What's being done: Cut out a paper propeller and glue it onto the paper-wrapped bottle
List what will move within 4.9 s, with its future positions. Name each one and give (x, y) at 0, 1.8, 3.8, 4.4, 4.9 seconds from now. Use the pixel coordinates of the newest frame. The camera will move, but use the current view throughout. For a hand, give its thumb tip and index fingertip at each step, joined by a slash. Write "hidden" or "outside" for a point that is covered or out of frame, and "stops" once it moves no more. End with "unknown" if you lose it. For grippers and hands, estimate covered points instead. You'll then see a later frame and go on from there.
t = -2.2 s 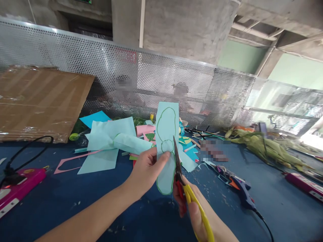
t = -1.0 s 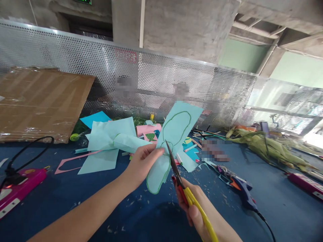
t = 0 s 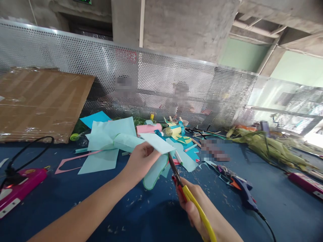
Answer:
scissors with yellow and red handles: (182, 186) (194, 196) (200, 202) (192, 193) (190, 193)
left hand: (164, 149)/(162, 153) (170, 154)/(170, 154) (173, 156)/(172, 155) (171, 157)/(170, 153) (169, 159)/(171, 154)
right hand: (187, 206)/(182, 203) (190, 206)/(177, 195) (197, 205)/(188, 209) (193, 206)/(179, 202) (191, 211)/(185, 205)

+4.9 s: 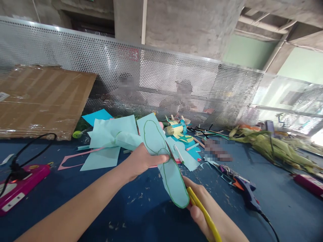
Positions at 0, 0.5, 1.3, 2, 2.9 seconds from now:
scissors with yellow and red handles: (191, 192) (190, 192) (187, 187) stops
right hand: (192, 211)/(185, 204) (191, 210)/(182, 203) (194, 205)/(185, 202) stops

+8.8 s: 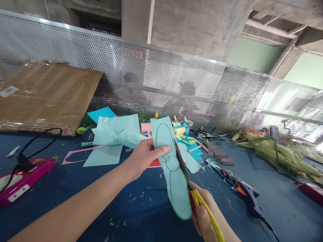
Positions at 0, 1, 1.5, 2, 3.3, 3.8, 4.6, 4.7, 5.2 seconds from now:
light blue paper with green propeller outline: (172, 163) (171, 174) (176, 179) (177, 181) (180, 178) (179, 179) (176, 179) (175, 179) (175, 175)
left hand: (172, 147)/(174, 150) (174, 152)/(172, 159) (180, 158)/(170, 168) (181, 159)/(173, 169) (182, 158)/(182, 163) (181, 159)/(180, 165) (178, 157)/(178, 164) (178, 157)/(178, 163) (177, 149)/(175, 152)

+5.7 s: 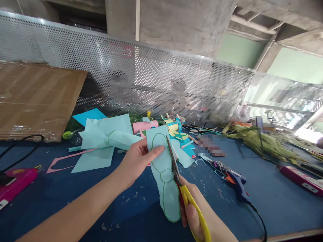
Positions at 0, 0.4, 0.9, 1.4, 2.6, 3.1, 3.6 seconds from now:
light blue paper with green propeller outline: (167, 175) (168, 176) (167, 176) (168, 177) (170, 180) stops
left hand: (166, 147)/(166, 147) (166, 147)/(165, 148) (166, 147)/(165, 148) (166, 147)/(165, 148) (167, 150)/(166, 151) stops
right hand: (190, 208)/(164, 191) (192, 205)/(163, 189) (191, 201)/(163, 192) (189, 201)/(163, 185) (191, 203)/(161, 182) (194, 204)/(164, 179) (193, 203)/(164, 191)

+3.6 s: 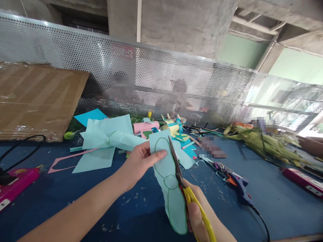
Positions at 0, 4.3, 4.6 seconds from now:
light blue paper with green propeller outline: (171, 182) (157, 192) (138, 168)
left hand: (168, 151)/(166, 154) (182, 188)/(174, 169) (158, 158)/(163, 158)
right hand: (195, 205)/(165, 193) (194, 205)/(171, 199) (193, 207)/(177, 204)

